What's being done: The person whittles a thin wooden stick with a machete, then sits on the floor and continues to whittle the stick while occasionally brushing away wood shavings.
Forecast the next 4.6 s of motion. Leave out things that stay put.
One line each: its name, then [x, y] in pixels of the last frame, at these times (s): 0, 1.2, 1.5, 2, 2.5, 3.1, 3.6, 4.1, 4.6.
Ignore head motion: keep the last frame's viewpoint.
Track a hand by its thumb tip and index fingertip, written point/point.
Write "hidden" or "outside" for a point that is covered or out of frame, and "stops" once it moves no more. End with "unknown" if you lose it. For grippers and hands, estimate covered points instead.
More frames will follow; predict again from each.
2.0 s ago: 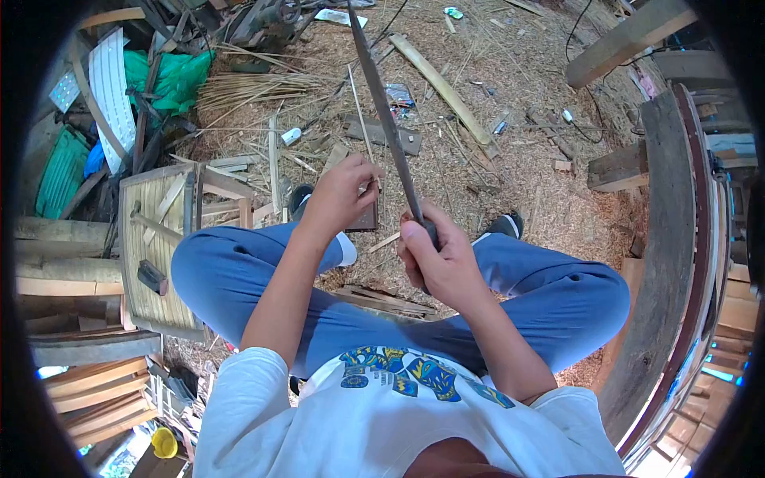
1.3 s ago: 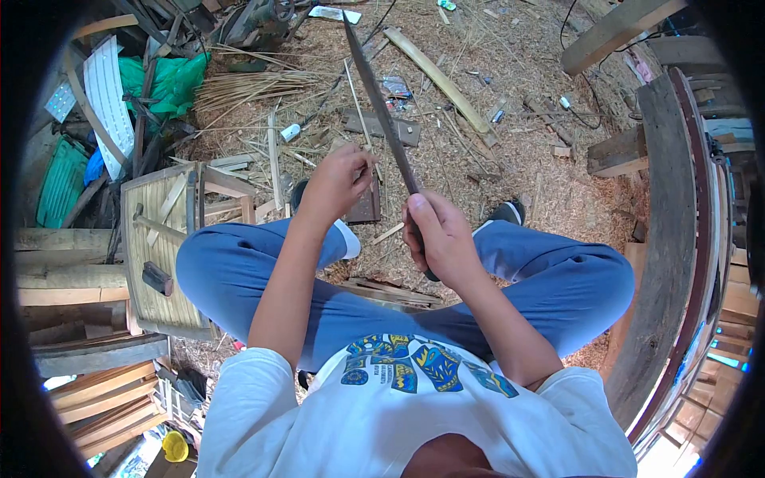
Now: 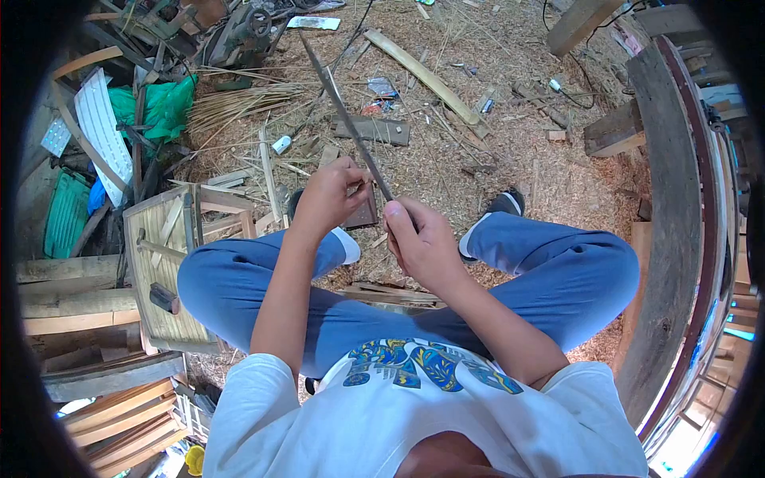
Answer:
machete with dark handle: [356, 137] [353, 136] [351, 137] [344, 143] [355, 135] [356, 139] [349, 146] [375, 188] [358, 190]
left hand: [367, 189]/[365, 183] [366, 190]/[362, 185] [366, 191]/[363, 183] [362, 196]/[373, 181] [361, 193]/[370, 178] [368, 187]/[364, 182] [294, 152]/[295, 131] [448, 106]/[446, 79] [481, 102]/[448, 67]
right hand: [386, 208]/[384, 226] [383, 207]/[382, 227] [382, 209]/[384, 229] [376, 217]/[384, 237] [387, 202]/[388, 238] [387, 200]/[395, 235] [384, 202]/[395, 236] [381, 207]/[399, 240] [373, 216]/[395, 245]

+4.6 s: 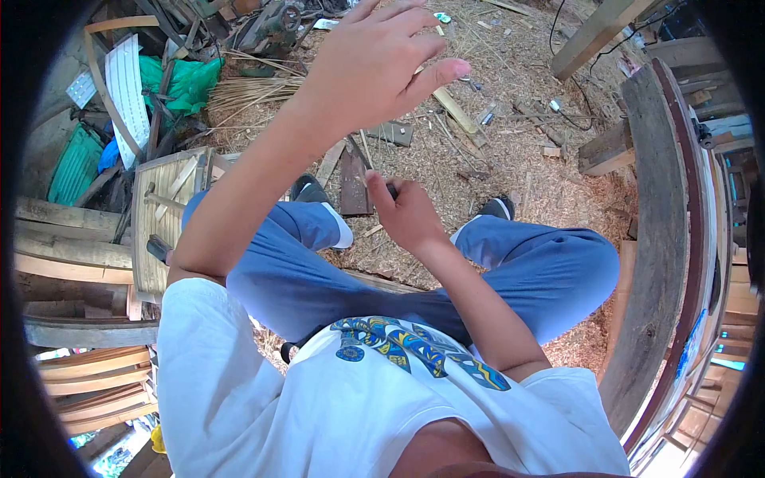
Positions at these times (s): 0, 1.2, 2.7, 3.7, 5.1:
machete with dark handle: [359, 154] [369, 104] [353, 112] [352, 114] [348, 138]
left hand: [453, 71]/[435, 51] [374, 159]/[371, 143] [358, 154]/[355, 148] [360, 161]/[355, 156] [345, 140]/[342, 139]
right hand: [368, 175]/[384, 209] [389, 154]/[393, 191] [375, 163]/[383, 199] [374, 165]/[379, 201] [365, 176]/[370, 200]

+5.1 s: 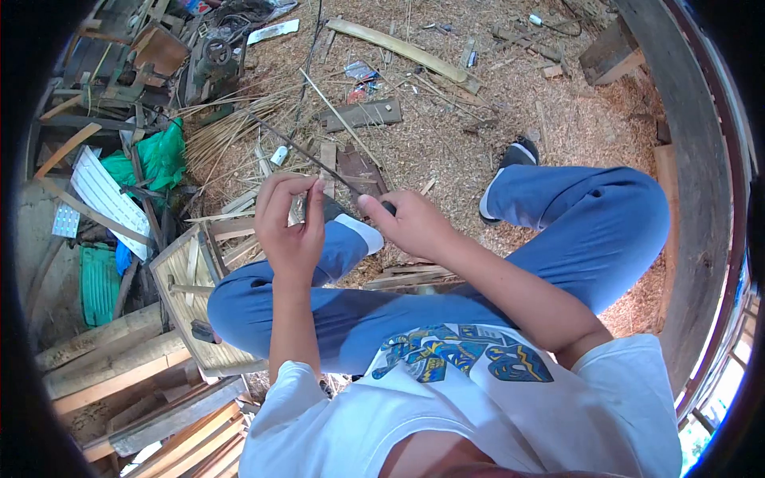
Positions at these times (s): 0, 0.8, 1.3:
machete with dark handle: [323, 167] [331, 176] [339, 178]
left hand: [316, 184]/[312, 186] [300, 182]/[293, 186] [291, 186]/[284, 188]
right hand: [359, 204]/[377, 221] [362, 206]/[384, 224] [370, 205]/[394, 218]

